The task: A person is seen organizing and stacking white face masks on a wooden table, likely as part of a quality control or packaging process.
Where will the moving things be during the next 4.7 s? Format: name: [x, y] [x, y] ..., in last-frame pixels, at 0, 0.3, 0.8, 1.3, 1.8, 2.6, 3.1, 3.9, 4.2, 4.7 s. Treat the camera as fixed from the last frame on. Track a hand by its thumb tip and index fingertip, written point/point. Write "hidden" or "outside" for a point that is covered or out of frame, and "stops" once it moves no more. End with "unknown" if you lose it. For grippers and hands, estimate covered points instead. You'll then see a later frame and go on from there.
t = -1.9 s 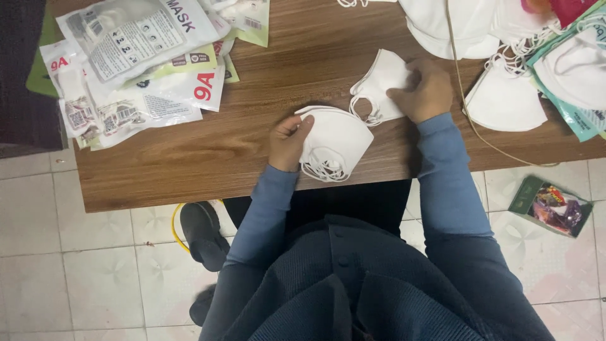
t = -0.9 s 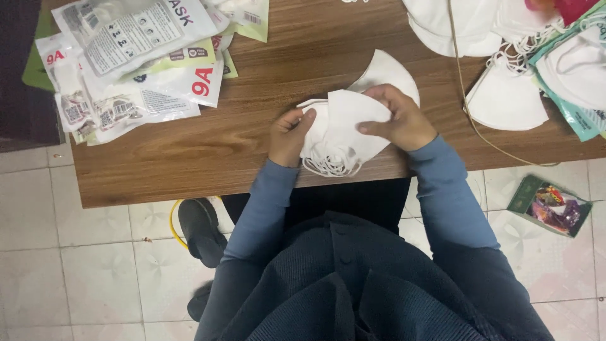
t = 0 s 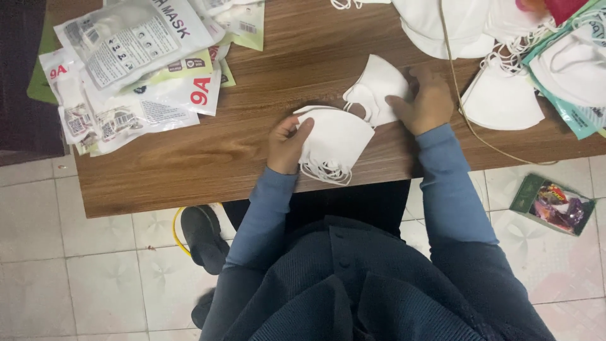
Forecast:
white folded face mask: [379, 89] [379, 89] [393, 83] [395, 102] [402, 130] [396, 110] [360, 138] hidden hidden hidden
left hand: [313, 121]/[312, 118] [313, 123]/[311, 120] [311, 125]/[302, 104] [323, 133]/[320, 122] [315, 122]/[318, 115] [319, 124]/[318, 123] [325, 128]/[322, 128] [322, 130]/[319, 118] stops
right hand: [390, 95]/[411, 72] [390, 96]/[405, 77] [410, 86]/[414, 77] [419, 97]/[424, 75] [413, 105]/[417, 94] [425, 87]/[429, 80] [377, 113]/[387, 93] [497, 122]/[501, 101] [490, 126]/[498, 102] [502, 109]/[507, 105]

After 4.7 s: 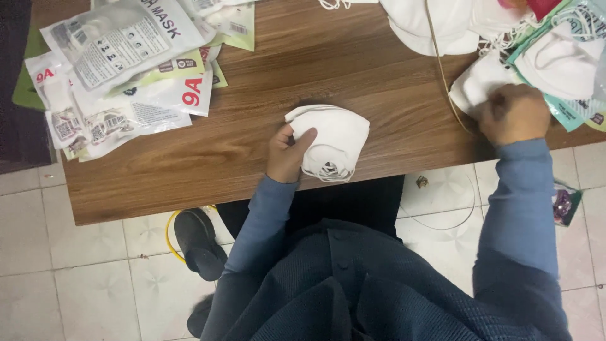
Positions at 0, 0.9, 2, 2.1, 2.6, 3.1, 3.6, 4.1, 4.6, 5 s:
stack of white face masks: [332, 139] [290, 126] [300, 130] [300, 129] [309, 133] [313, 134] [323, 145] [333, 146] stops
white folded face mask: [484, 83] [338, 92] [352, 117] [359, 116] [350, 116] [353, 158] [338, 156] hidden hidden hidden
left hand: [315, 132]/[311, 118] [274, 120]/[264, 110] [285, 123]/[277, 115] [286, 123]/[279, 115] [295, 124]/[292, 121] [303, 131]/[299, 124] [315, 134]/[320, 145] [311, 130]/[314, 126] stops
right hand: [488, 104]/[492, 99] [359, 107]/[355, 96] [369, 123]/[375, 110] [381, 116]/[383, 107] [374, 126]/[362, 117] [373, 131]/[367, 124] [347, 132]/[343, 125] [473, 108]/[476, 89] [475, 102]/[478, 92] [483, 97]/[481, 88]

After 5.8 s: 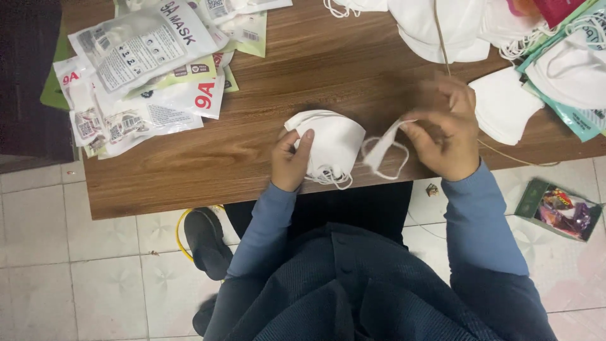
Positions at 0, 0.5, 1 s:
white folded face mask: [383, 147] [351, 150] [341, 152]
left hand: [311, 128]/[316, 130] [311, 129]/[320, 131] [326, 137]/[327, 135]
right hand: [401, 119]/[404, 117] [363, 133]/[363, 129] [355, 136]/[361, 123]

